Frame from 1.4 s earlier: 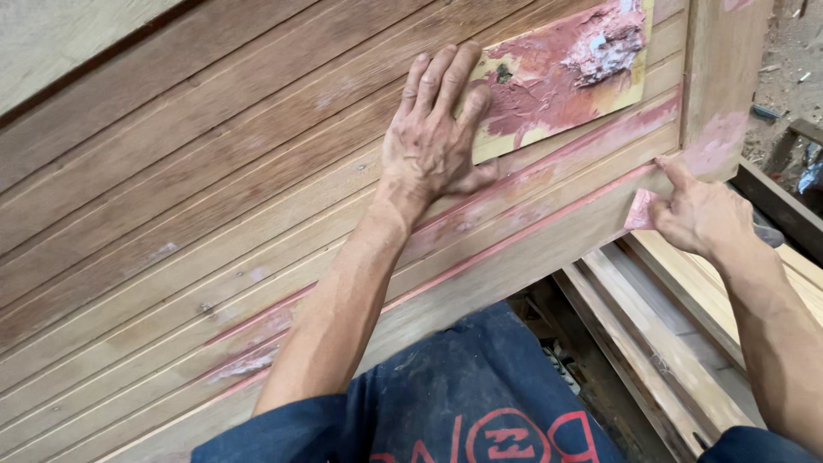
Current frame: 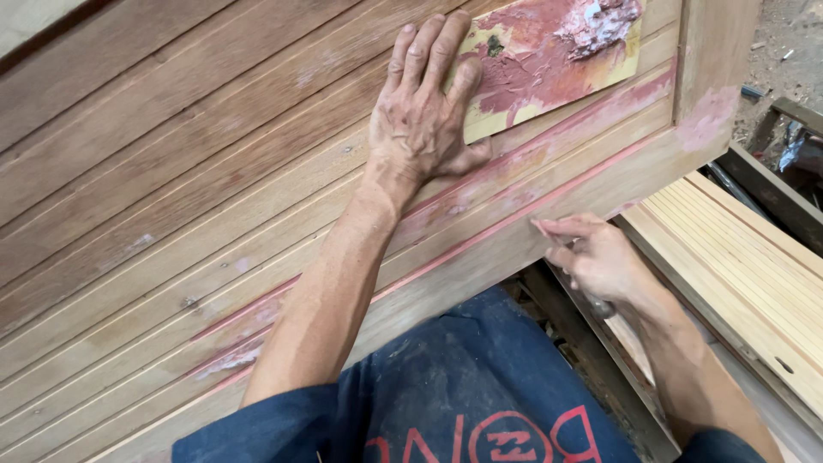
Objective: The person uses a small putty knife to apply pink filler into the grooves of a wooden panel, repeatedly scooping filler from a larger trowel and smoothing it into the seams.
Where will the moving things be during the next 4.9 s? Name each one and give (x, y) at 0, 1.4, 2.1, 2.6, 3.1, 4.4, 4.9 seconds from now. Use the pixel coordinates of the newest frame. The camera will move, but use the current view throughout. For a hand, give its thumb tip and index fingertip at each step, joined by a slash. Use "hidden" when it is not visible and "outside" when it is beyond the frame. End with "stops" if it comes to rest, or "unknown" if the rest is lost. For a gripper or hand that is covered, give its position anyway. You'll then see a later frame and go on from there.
small putty knife: (575, 264) (615, 206) (667, 214) (639, 215) (536, 265) (642, 199) (632, 221)
yellow rectangular trowel board with pink filler: (549, 58) (552, 57) (558, 64) (561, 69) (556, 56) (560, 56) (558, 76)
left hand: (498, 140)/(470, 68) (496, 151)/(491, 58) (509, 151)/(487, 71) (507, 146)/(478, 78) (494, 147)/(476, 72) (486, 132)/(490, 56) (509, 149)/(486, 107)
right hand: (555, 257)/(543, 230) (609, 219)/(597, 198) (648, 202)/(649, 159) (613, 211)/(613, 177) (526, 260)/(502, 223) (638, 184)/(634, 170) (635, 200)/(637, 182)

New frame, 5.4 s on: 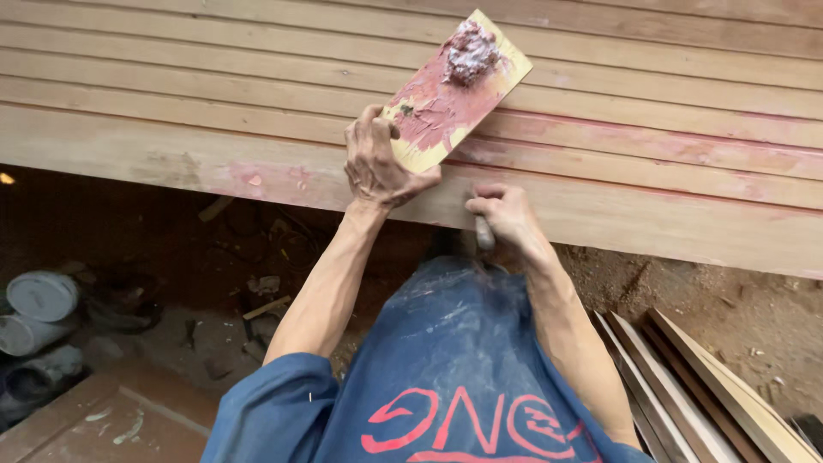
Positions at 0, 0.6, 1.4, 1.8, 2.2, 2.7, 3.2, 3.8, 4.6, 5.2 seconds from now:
small putty knife: (481, 221) (500, 266) (482, 215) (445, 161) (489, 171) (492, 158) (496, 224) (468, 232) (495, 250) (486, 229)
yellow rectangular trowel board with pink filler: (450, 93) (461, 94) (435, 50) (438, 51) (442, 93) (426, 119) (386, 62) (385, 47) (388, 39) (391, 38)
left hand: (427, 159)/(394, 128) (422, 145)/(395, 111) (367, 102)/(357, 62) (365, 129)/(366, 73) (384, 150)/(377, 96) (380, 163)/(363, 117) (345, 107)/(315, 57) (331, 107)/(310, 57) stops
right hand: (473, 202)/(475, 192) (500, 247)/(506, 230) (488, 209)/(497, 211) (434, 162)/(454, 159) (478, 168)/(495, 146) (481, 158)/(486, 133) (484, 213)/(491, 195) (455, 224)/(467, 219) (491, 253)/(505, 232) (478, 239)/(482, 220)

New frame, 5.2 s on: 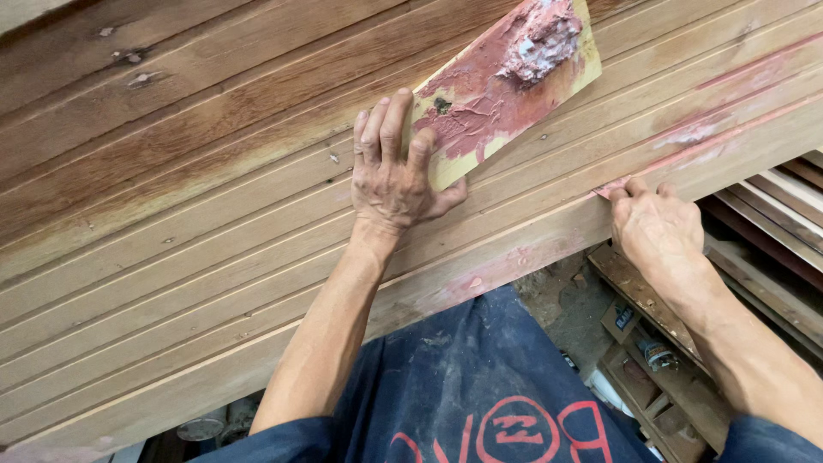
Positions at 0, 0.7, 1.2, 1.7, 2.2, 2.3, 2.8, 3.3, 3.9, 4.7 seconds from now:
small putty knife: (630, 206) (686, 184) (673, 208) (622, 164) (558, 111) (559, 108) (641, 206) (590, 206) (650, 196) (663, 180)
yellow rectangular trowel board with pink filler: (504, 84) (506, 84) (509, 95) (514, 87) (498, 86) (500, 89) (484, 92) (474, 78) (472, 77) (484, 86)
left hand: (457, 169)/(430, 137) (462, 169)/(434, 134) (458, 172)/(433, 143) (460, 171)/(436, 132) (453, 170)/(430, 128) (455, 172)/(430, 131) (447, 172)/(418, 136) (434, 169)/(409, 134) (441, 168)/(408, 134) (443, 169)/(414, 136)
right hand: (630, 220)/(617, 197) (680, 183)/(678, 189) (639, 190)/(650, 201) (612, 170)/(607, 139) (553, 129)/(537, 96) (556, 145)/(544, 116) (634, 210)/(626, 187) (583, 209)/(579, 197) (637, 199)/(627, 187) (622, 190)/(632, 193)

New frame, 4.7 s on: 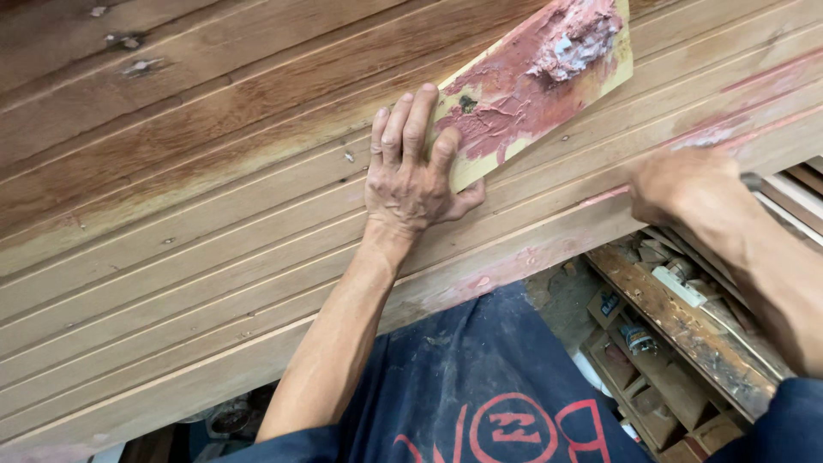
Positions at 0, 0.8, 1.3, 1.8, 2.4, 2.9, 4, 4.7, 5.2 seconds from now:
small putty knife: (688, 188) (670, 194) (706, 204) (682, 221) (612, 238) (611, 254) (551, 158) (590, 134) (584, 178)
yellow rectangular trowel board with pink filler: (531, 85) (533, 85) (534, 81) (538, 88) (537, 84) (529, 88) (521, 129) (511, 133) (520, 119)
left hand: (477, 169)/(453, 133) (476, 167)/(453, 132) (477, 166)/(452, 129) (483, 166)/(458, 133) (480, 165)/(457, 128) (478, 169)/(451, 128) (476, 200)/(451, 157) (456, 199)/(438, 152) (457, 188)/(437, 142)
right hand: (646, 196)/(654, 199) (661, 187)/(657, 186) (713, 209)/(700, 186) (671, 209)/(682, 169) (610, 225)/(609, 187) (609, 235)/(597, 221) (539, 174)/(538, 145) (593, 147)/(579, 123) (579, 178)/(556, 160)

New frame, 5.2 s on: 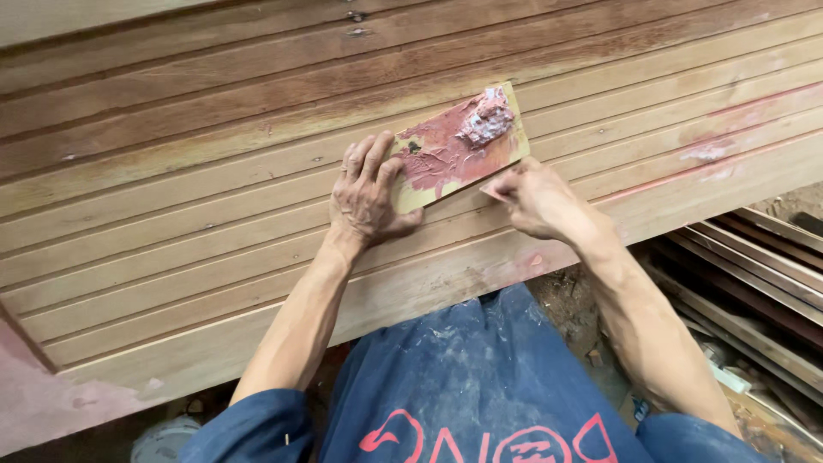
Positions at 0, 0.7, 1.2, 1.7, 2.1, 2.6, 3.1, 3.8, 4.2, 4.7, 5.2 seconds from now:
small putty knife: (514, 195) (557, 241) (555, 240) (578, 233) (574, 239) (610, 232) (578, 265) (598, 256) (550, 210) (507, 158) (500, 153)
yellow rectangular trowel board with pink filler: (459, 147) (453, 135) (452, 133) (450, 134) (453, 134) (456, 130) (461, 136) (459, 133) (457, 133) (454, 122) (453, 122)
left hand: (416, 201)/(398, 159) (407, 202)/(392, 162) (406, 203)/(392, 163) (407, 205)/(392, 164) (407, 201)/(393, 163) (412, 198)/(396, 156) (417, 197)/(401, 159) (415, 195)/(398, 157) (414, 197)/(400, 156) (417, 185)/(402, 138) (414, 181)/(399, 136)
right hand: (510, 195)/(493, 183) (557, 246)/(545, 229) (546, 245)/(540, 242) (580, 240)/(565, 227) (575, 245)/(563, 236) (603, 235)/(589, 218) (563, 256)/(562, 224) (587, 241)/(584, 211) (543, 214)/(539, 180) (500, 161)/(501, 143) (495, 159)/(488, 145)

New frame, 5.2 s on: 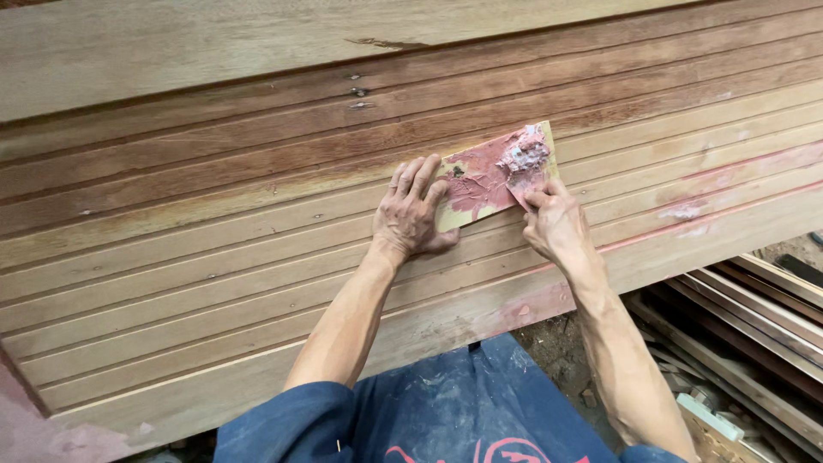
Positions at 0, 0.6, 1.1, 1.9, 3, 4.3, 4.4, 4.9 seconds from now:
small putty knife: (535, 206) (569, 299) (559, 293) (587, 288) (555, 323) (542, 306) (542, 305) (566, 287)
left hand: (453, 228)/(443, 186) (449, 244)/(435, 203) (450, 242)/(438, 197) (449, 243)/(438, 200) (450, 240)/(440, 203) (449, 244)/(439, 195) stops
right hand: (530, 211)/(523, 198) (562, 304)/(558, 286) (556, 295)/(559, 289) (588, 299)/(579, 277) (546, 313)/(550, 287) (534, 308)/(526, 298) (541, 300)/(537, 295) (562, 298)/(552, 278)

